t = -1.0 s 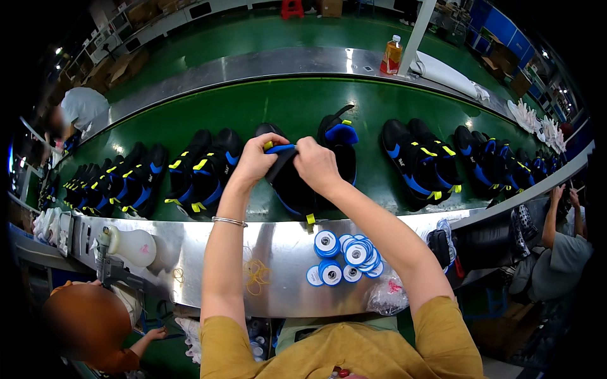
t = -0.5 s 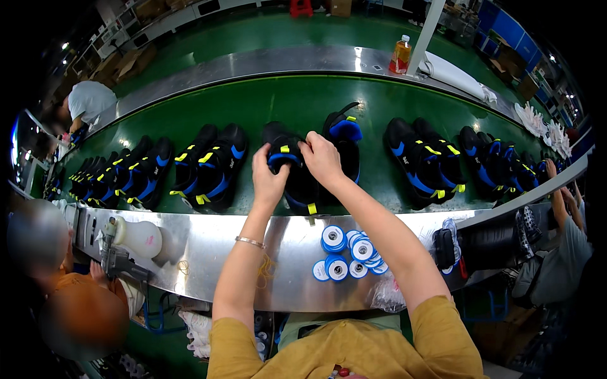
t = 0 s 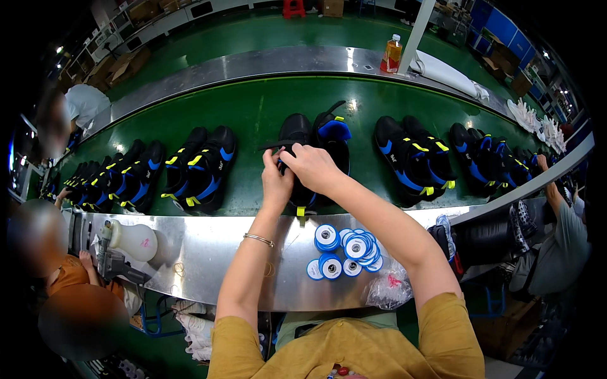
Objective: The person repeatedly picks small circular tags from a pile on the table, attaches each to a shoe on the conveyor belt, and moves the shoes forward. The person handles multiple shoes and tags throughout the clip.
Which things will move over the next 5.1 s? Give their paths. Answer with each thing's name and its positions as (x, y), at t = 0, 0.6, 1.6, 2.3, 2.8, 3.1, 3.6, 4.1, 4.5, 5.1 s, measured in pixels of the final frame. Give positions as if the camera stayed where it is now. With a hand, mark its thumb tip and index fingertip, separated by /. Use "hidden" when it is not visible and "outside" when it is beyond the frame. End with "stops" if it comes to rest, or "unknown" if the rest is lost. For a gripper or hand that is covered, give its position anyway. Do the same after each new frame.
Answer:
black and blue shoe: (297, 161) (298, 160) (293, 158) (283, 161) (270, 162) (257, 166) stops
black and blue shoe: (333, 150) (333, 150) (333, 150) (333, 150) (333, 150) (318, 163) (320, 167) (318, 167) (315, 167) (313, 166)
left hand: (290, 166)/(277, 149) (300, 173)/(285, 153) (310, 185)/(281, 154) (285, 179)/(269, 156) (258, 164)/(249, 152) (314, 162)/(299, 141) (310, 168)/(298, 140) (309, 171)/(309, 163) (304, 179)/(301, 167) (301, 170)/(304, 156)
right hand: (297, 164)/(287, 154) (307, 177)/(301, 163) (324, 171)/(312, 151) (311, 166)/(301, 149) (324, 190)/(328, 183) (333, 155)/(329, 139) (324, 151)/(315, 138) (329, 155)/(316, 153) (316, 165)/(309, 157) (346, 150)/(343, 145)

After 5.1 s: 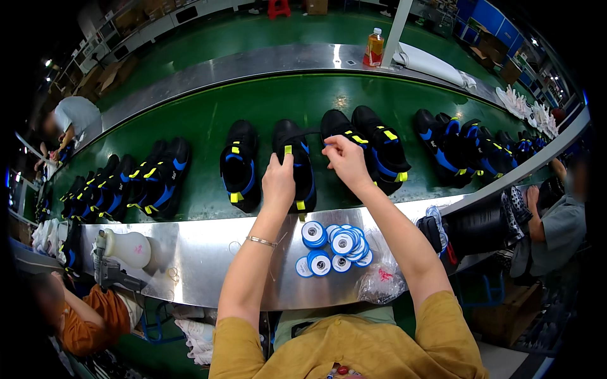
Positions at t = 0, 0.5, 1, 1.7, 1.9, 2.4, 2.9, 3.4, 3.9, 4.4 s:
black and blue shoe: (296, 165) (292, 164) (287, 161) (289, 168) (283, 170) stops
round blue and white tag: (313, 232) (313, 232) (313, 232) (313, 232) (313, 232) (313, 232) (326, 235) (337, 237) (348, 239) (349, 237)
thin clear plastic tag fastener: hidden hidden hidden (274, 257) (274, 257) (284, 246) (354, 241) (383, 234) (376, 230) (376, 231)
left hand: (285, 169)/(287, 155) (273, 187)/(274, 172) (269, 188)/(267, 176) (276, 172)/(274, 163) (279, 216)/(277, 214) (280, 227)/(276, 229) (347, 231)/(347, 233) (354, 241)/(356, 228) (357, 249)/(355, 233) (361, 234)/(357, 233)
right hand: (328, 147)/(325, 142) (305, 148)/(302, 145) (307, 171)/(307, 170) (341, 184)/(344, 188) (355, 201)/(358, 205) (368, 219)/(369, 223) (349, 243)/(346, 232) (384, 228)/(382, 227) (372, 231)/(372, 231) (374, 232)/(374, 232)

